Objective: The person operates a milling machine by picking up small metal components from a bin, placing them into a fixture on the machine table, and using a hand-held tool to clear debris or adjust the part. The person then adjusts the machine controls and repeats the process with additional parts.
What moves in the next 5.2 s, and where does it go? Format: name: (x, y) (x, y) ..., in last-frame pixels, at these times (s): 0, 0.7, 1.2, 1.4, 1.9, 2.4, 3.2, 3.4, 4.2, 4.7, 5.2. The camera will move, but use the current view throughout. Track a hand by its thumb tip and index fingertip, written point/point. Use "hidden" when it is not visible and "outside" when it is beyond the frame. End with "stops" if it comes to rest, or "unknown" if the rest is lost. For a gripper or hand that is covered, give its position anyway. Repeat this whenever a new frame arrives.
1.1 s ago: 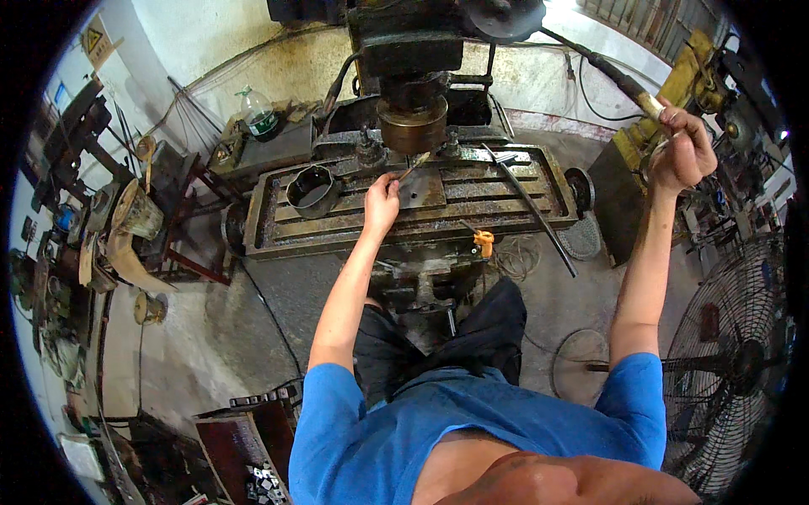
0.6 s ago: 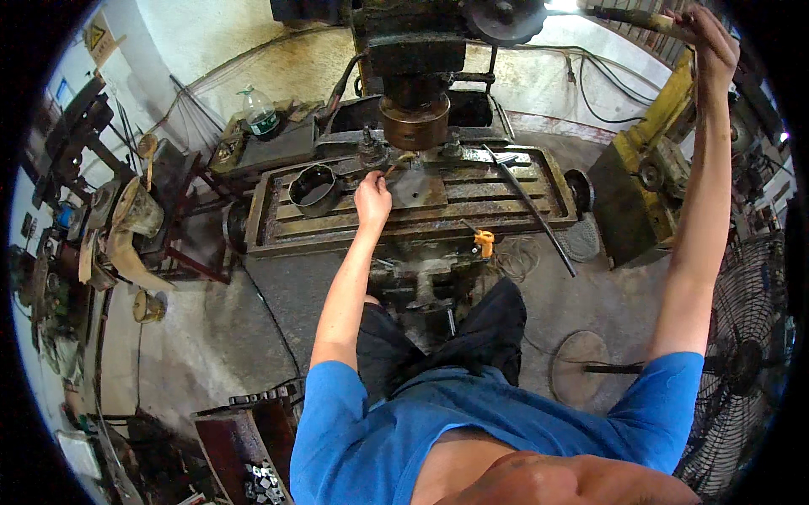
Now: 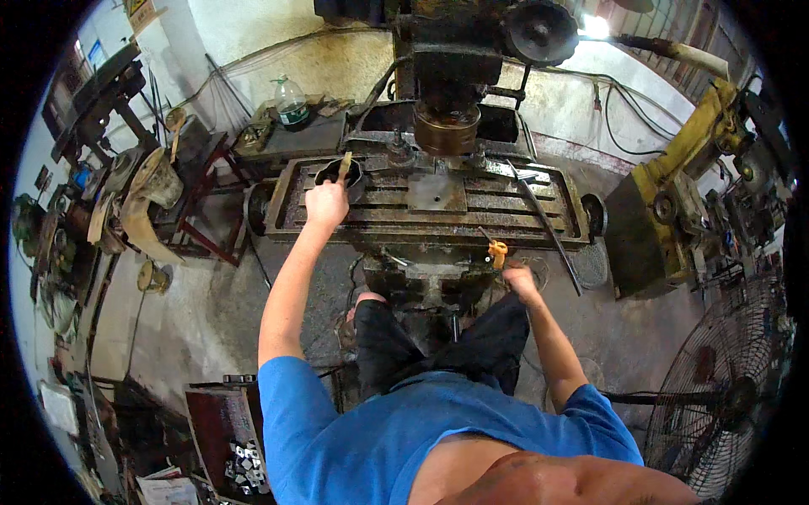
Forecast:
yellow air blow gun: (497, 252) (479, 219) (467, 209) (465, 224) (369, 341) (382, 334) (372, 349) (370, 332) (501, 232) (494, 253) (498, 256)
small square metal block: hidden hidden hidden hidden hidden hidden (198, 398) (232, 309) (435, 185) (435, 185) (443, 172)
left hand: (345, 192)/(338, 184) (253, 274)/(250, 261) (262, 308)/(261, 302) (309, 296)/(306, 285) (285, 337)/(289, 329) (227, 463)/(227, 471) (183, 409)/(187, 396) (222, 310)/(234, 304) (440, 193)/(427, 181) (431, 190)/(429, 180) (441, 180)/(435, 172)
right hand: (506, 269)/(506, 272) (494, 246)/(501, 238) (478, 228)/(488, 223) (479, 250)/(488, 242) (395, 344)/(397, 332) (409, 342)/(404, 328) (401, 355)/(393, 339) (401, 342)/(397, 326) (508, 263)/(511, 256) (502, 263)/(502, 254) (547, 262)/(543, 242)

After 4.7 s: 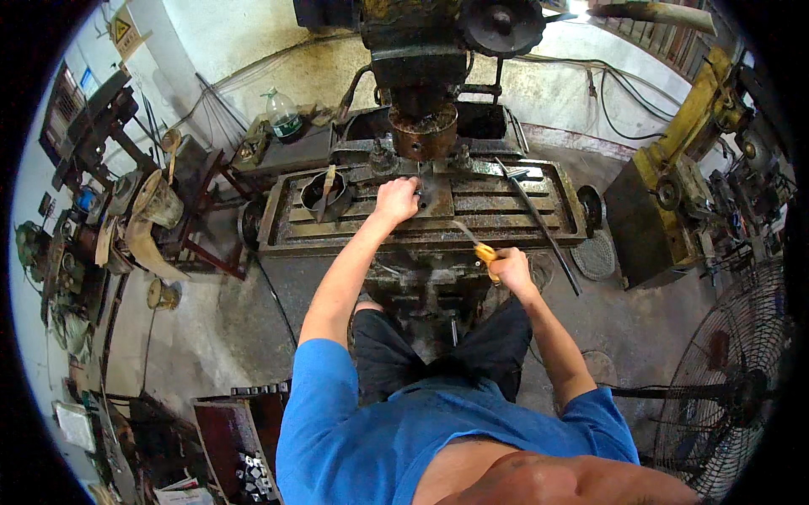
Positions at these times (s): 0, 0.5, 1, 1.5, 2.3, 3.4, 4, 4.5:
long feed lever with pale grip: (636, 10) (636, 10) (631, 47) (616, 88) (610, 110) (600, 124) (597, 111) (611, 96)
small square metal block: (420, 191) (428, 176) (423, 172) (424, 174) (418, 172) (215, 462) hidden hidden
left hand: (416, 196)/(414, 186) (426, 184)/(419, 176) (426, 177)/(411, 175) (427, 180)/(413, 179) (423, 179)/(410, 176) (217, 459)/(210, 458) (251, 484)/(245, 484) (244, 479)/(236, 484)
right hand: (494, 265)/(495, 255) (539, 262)/(533, 241) (728, 113)/(706, 70) (683, 159)/(681, 145) (657, 185)/(658, 177) (649, 178)/(641, 163) (657, 162)/(647, 140) (661, 139)/(659, 128)

